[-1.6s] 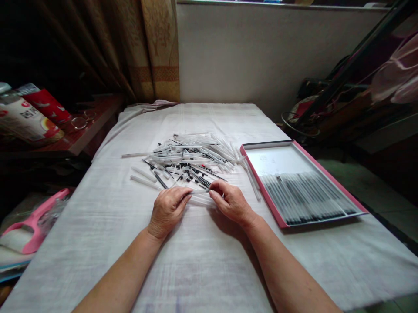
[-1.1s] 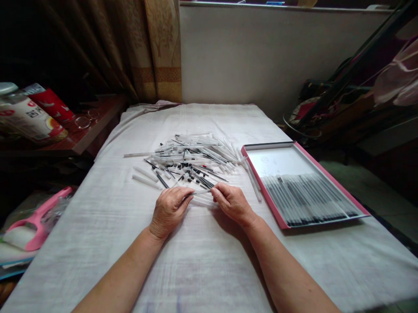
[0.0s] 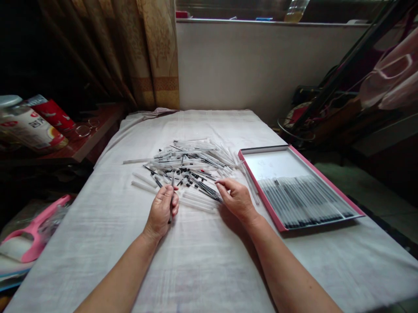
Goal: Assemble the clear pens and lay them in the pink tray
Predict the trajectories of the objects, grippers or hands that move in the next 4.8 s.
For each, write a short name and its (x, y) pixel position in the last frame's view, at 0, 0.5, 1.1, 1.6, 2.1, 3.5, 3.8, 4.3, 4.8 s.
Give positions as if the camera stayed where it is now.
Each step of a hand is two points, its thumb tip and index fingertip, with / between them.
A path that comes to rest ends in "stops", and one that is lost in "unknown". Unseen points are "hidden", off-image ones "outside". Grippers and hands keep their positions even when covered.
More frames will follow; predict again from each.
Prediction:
clear pen: (172, 198) (179, 194) (184, 198) (193, 202) (197, 203) (208, 193) (284, 181) (305, 195) (305, 197)
clear pen cap: hidden (220, 171) (217, 178) (208, 187) (208, 194) hidden hidden hidden hidden
left hand: (174, 185)/(177, 190) (184, 191)/(187, 195) (191, 196)/(195, 198) (196, 205)/(200, 201) (198, 208)/(204, 202) (198, 206)/(200, 208) (197, 204)/(199, 203) stops
right hand: (218, 184)/(213, 185) (219, 171)/(221, 172) (217, 177)/(213, 172) (209, 186)/(209, 185) (207, 197)/(205, 193) (221, 180)/(217, 184) (290, 155)/(283, 154) (294, 174)/(293, 173) (293, 176)/(289, 173)

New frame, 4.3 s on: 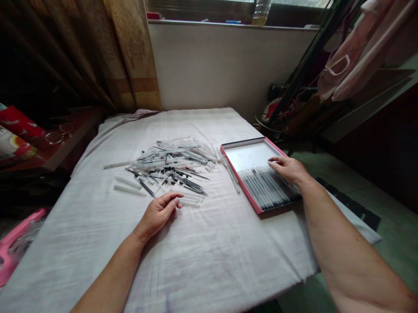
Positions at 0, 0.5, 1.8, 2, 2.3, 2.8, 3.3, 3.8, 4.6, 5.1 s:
clear pen: hidden hidden (223, 165) (199, 181) (171, 195) (156, 203) (160, 201) (171, 198) (154, 200) (155, 205)
black ink refill: hidden hidden hidden hidden hidden (169, 159) (176, 163) (186, 169) hidden hidden
left hand: (181, 200)/(183, 197) (181, 201)/(183, 198) (179, 199)/(183, 196) (174, 194)/(177, 189) (161, 187)/(166, 185) (156, 185)/(163, 188) (163, 187)/(170, 188) (176, 196)/(181, 193) (150, 189)/(159, 186) (159, 191)/(168, 193)
right hand: (269, 164)/(268, 162) (268, 165)/(265, 164) (216, 159)/(218, 160) (200, 177)/(199, 180) (183, 199)/(183, 202) (165, 161)/(164, 162) (170, 167)/(170, 161) (178, 176)/(181, 173) (205, 165)/(203, 167) (182, 182)/(178, 183)

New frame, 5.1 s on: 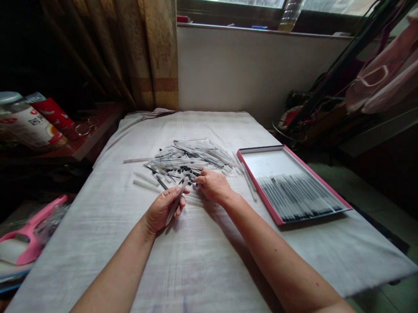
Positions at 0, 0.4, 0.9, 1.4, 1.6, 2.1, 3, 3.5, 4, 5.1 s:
clear pen: (176, 203) (177, 203) (183, 205) (191, 203) (193, 204) stops
small black pen plug: hidden (196, 181) (204, 182) (204, 192) (205, 197) hidden hidden hidden hidden hidden
left hand: (182, 190)/(188, 193) (184, 191)/(191, 194) (191, 196)/(195, 198) (198, 201)/(199, 202) (199, 202)/(200, 203) (203, 208)/(204, 210) stops
right hand: (199, 183)/(194, 183) (199, 183)/(197, 182) (204, 184)/(200, 181) (204, 195)/(200, 190) (205, 198)/(200, 192) (206, 197)/(213, 210) (208, 196)/(207, 200) (210, 197)/(206, 196) (210, 198)/(207, 197) (209, 198)/(207, 202)

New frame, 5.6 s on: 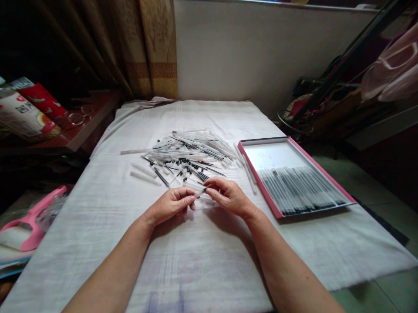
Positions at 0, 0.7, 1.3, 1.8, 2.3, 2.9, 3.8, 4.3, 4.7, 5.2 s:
clear pen: (192, 198) (194, 197) (193, 180) (180, 191) (185, 189) (196, 195) (200, 196) (200, 197) (199, 196) (205, 187)
clear pen cap: hidden hidden hidden hidden (223, 162) (211, 182) (210, 190) hidden hidden hidden
left hand: (199, 200)/(199, 199) (199, 202)/(199, 199) (181, 191)/(186, 178) (186, 182)/(187, 188) (191, 187)/(190, 192) (200, 198)/(202, 194) (200, 200)/(206, 197) (199, 200)/(205, 201) (198, 199)/(204, 200) (200, 196)/(202, 200)
right hand: (206, 191)/(204, 192) (205, 190)/(204, 196) (215, 175)/(214, 180) (225, 165)/(221, 165) (225, 164)/(221, 161) (213, 180)/(212, 178) (209, 193)/(206, 189) (207, 194)/(204, 193) (205, 191)/(203, 191) (214, 175)/(211, 179)

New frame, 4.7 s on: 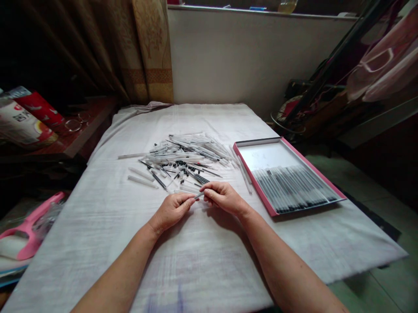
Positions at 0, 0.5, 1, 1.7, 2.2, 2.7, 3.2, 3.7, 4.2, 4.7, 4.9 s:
clear pen: (195, 197) (201, 188) (289, 181) (282, 181) hidden hidden hidden hidden hidden hidden hidden
clear pen: hidden hidden hidden hidden hidden (218, 156) (222, 157) (197, 183) (179, 181) (186, 184) (184, 185)
left hand: (195, 201)/(200, 201) (196, 198)/(198, 201) (196, 199)/(197, 201) (195, 198)/(195, 200) (191, 192)/(191, 194) (191, 192)/(193, 196) (190, 192)/(192, 192) (188, 191)/(189, 185) (178, 186)/(182, 181) (183, 188)/(186, 184) (183, 189)/(186, 184)
right hand: (201, 192)/(199, 193) (208, 177)/(206, 181) (276, 162)/(275, 156) (270, 161)/(266, 158) (220, 160)/(218, 160) (215, 159)/(216, 160) (223, 158)/(221, 159) (209, 176)/(206, 175) (220, 174)/(215, 174) (204, 168)/(206, 168) (200, 171)/(201, 171)

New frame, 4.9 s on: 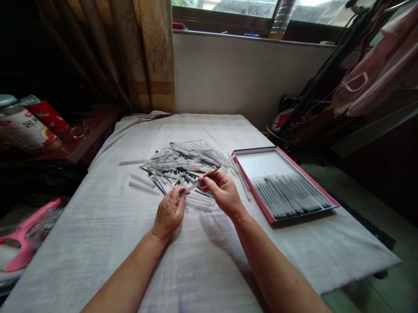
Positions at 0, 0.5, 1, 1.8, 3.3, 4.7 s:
clear pen: (186, 191) (176, 186) (175, 182) (192, 189) (196, 192) (196, 192)
small black pen plug: hidden hidden (200, 177) (207, 184) (208, 189) (209, 189)
left hand: (185, 195)/(188, 191) (176, 190)/(178, 185) (174, 188)/(176, 182) (185, 196)/(190, 188) (188, 197)/(192, 190) (188, 198)/(193, 191)
right hand: (203, 178)/(203, 177) (204, 164)/(197, 162) (200, 179)/(197, 177) (208, 186)/(206, 182) (208, 192)/(207, 191) (210, 192)/(209, 193)

